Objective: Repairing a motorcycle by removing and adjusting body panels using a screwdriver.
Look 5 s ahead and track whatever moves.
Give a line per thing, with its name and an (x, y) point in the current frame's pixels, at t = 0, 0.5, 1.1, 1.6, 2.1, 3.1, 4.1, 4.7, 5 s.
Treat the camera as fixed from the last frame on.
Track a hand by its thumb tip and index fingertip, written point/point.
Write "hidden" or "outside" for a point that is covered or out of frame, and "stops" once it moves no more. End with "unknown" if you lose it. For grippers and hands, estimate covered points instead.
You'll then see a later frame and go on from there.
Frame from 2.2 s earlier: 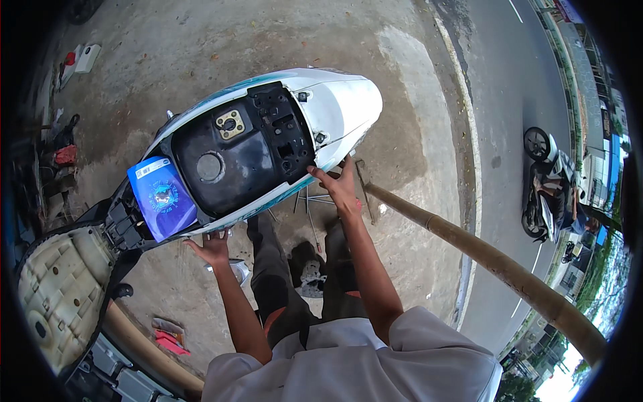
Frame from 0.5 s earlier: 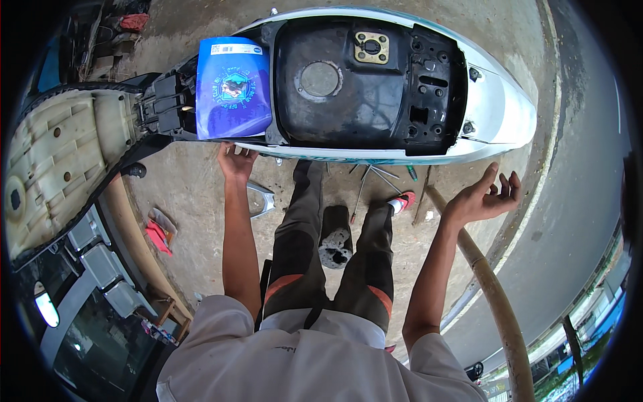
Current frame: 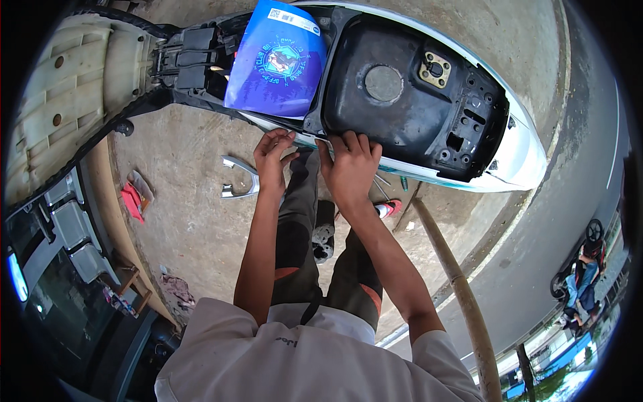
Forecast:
white side body panel with teal graphics: (387, 166) (374, 166) (349, 156) (343, 153) (333, 153) (334, 147) (327, 147) (324, 143) (320, 140)
left hand: (290, 135)/(286, 132) (298, 131)/(302, 137) (298, 133)/(303, 141) (289, 143)/(295, 140) (293, 154)/(300, 136) (237, 100)/(243, 97) (235, 100)/(244, 101) (237, 101)/(239, 100) (247, 103)/(242, 98)
right hand: (325, 144)/(333, 136) (331, 142)/(338, 144) (332, 140)/(340, 141) (332, 142)/(342, 142) (334, 145)/(340, 144) (341, 147)/(349, 147) (347, 150)/(339, 142) (350, 150)/(343, 144) (351, 146)/(345, 137)

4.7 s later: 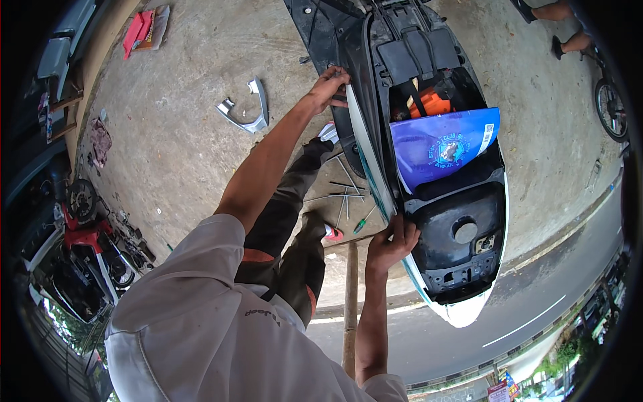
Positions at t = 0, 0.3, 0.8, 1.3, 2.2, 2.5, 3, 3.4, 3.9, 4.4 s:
white side body panel with teal graphics: (383, 199) (383, 195) (389, 194) (384, 190) (383, 180) (382, 182) (385, 191) (391, 199) (393, 205) (394, 222)
left hand: (349, 77)/(349, 77) (357, 93)/(353, 79) (363, 94)/(355, 76) (364, 93)/(356, 75) (366, 91)/(360, 75) (364, 90)/(359, 79) (372, 111)/(361, 111) (388, 156)/(376, 146) (380, 155)/(373, 147) (363, 158)/(369, 156)
right hand: (396, 225)/(397, 218) (400, 225)/(404, 216) (404, 220)/(407, 217) (389, 181)/(402, 182) (395, 162)/(404, 169) (390, 150)/(397, 154) (389, 163)/(398, 167) (395, 232)/(405, 225) (402, 228)/(411, 230) (397, 264)/(402, 263)

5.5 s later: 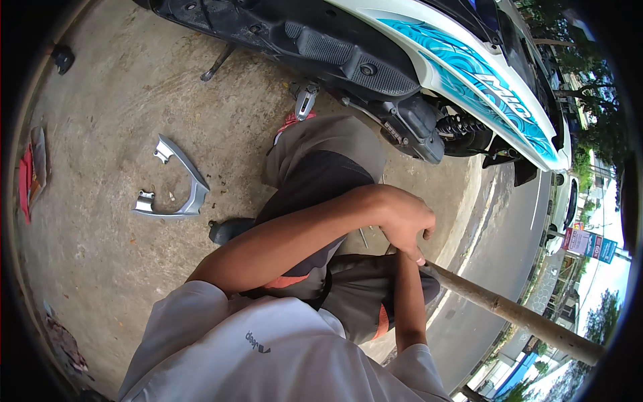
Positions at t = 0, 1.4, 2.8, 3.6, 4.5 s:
screwdriver with green and black handle: (386, 213) (386, 213) (385, 133) (365, 121) (361, 120)
left hand: (425, 250)/(425, 227) (427, 70)/(406, 67) (482, 129)/(474, 121) (435, 105)/(431, 99) (441, 107)/(438, 99)
right hand: (387, 189)/(386, 183) (374, 205)/(385, 206) (414, 174)/(409, 163) (407, 164)/(401, 152) (410, 163)/(407, 152)

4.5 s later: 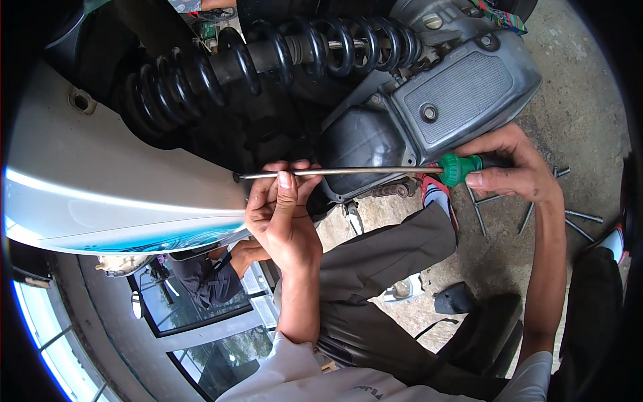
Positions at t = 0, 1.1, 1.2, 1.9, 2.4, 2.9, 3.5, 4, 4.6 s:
screwdriver with green and black handle: (402, 170) (400, 168) (401, 177) (405, 165) (408, 161) (407, 175) (414, 161) (417, 163) (409, 174)
left hand: (284, 180)/(283, 164) (271, 188)/(274, 161) (278, 188)/(288, 158) (305, 173)/(309, 168) (298, 165)/(312, 154) (290, 172)/(312, 153) (306, 172)/(321, 155) (315, 164)/(335, 143) (317, 171)/(312, 135)
right hand: (472, 181)/(457, 160) (471, 176)/(473, 182) (465, 191)/(471, 179) (468, 163)/(470, 165) (488, 166)/(499, 146) (515, 162)/(504, 160) (521, 149)/(509, 151) (528, 148)/(512, 154) (517, 142)/(505, 165)

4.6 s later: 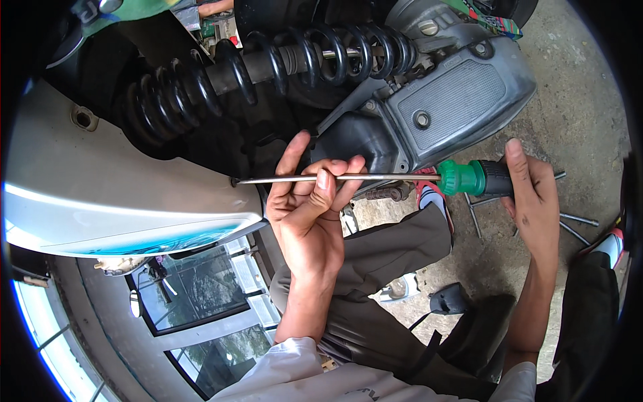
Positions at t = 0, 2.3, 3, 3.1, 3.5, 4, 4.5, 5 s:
white side body panel with teal graphics: (116, 199) (116, 199) (185, 214) (187, 195) (190, 182) (207, 166) (196, 198) (188, 221)
screwdriver with green and black handle: (402, 177) hidden (503, 281) stops
left hand: (310, 175)/(307, 139) (433, 276)/(434, 271) (234, 198)/(269, 177) (217, 188)/(254, 165) (236, 176)/(254, 164) (244, 181)/(258, 175) (244, 183)/(262, 173) (247, 183)/(267, 174)
right hand: (510, 146)/(499, 168) (503, 269)/(506, 261) unknown

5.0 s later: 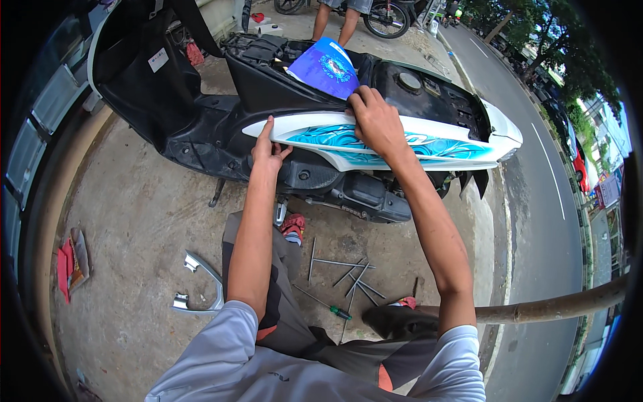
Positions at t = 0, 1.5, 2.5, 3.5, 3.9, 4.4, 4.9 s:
left hand: (272, 118)/(274, 130) (287, 115)/(278, 135) (287, 116)/(284, 139) (313, 120)/(280, 102) (342, 115)/(339, 105) (322, 110)/(316, 91) (324, 116)/(313, 93)
right hand: (353, 115)/(355, 104) (356, 88)/(359, 86) (292, 98)/(305, 96) (368, 111)/(371, 102) (378, 123)/(382, 113) (380, 124)/(383, 113) (377, 122)/(386, 115)

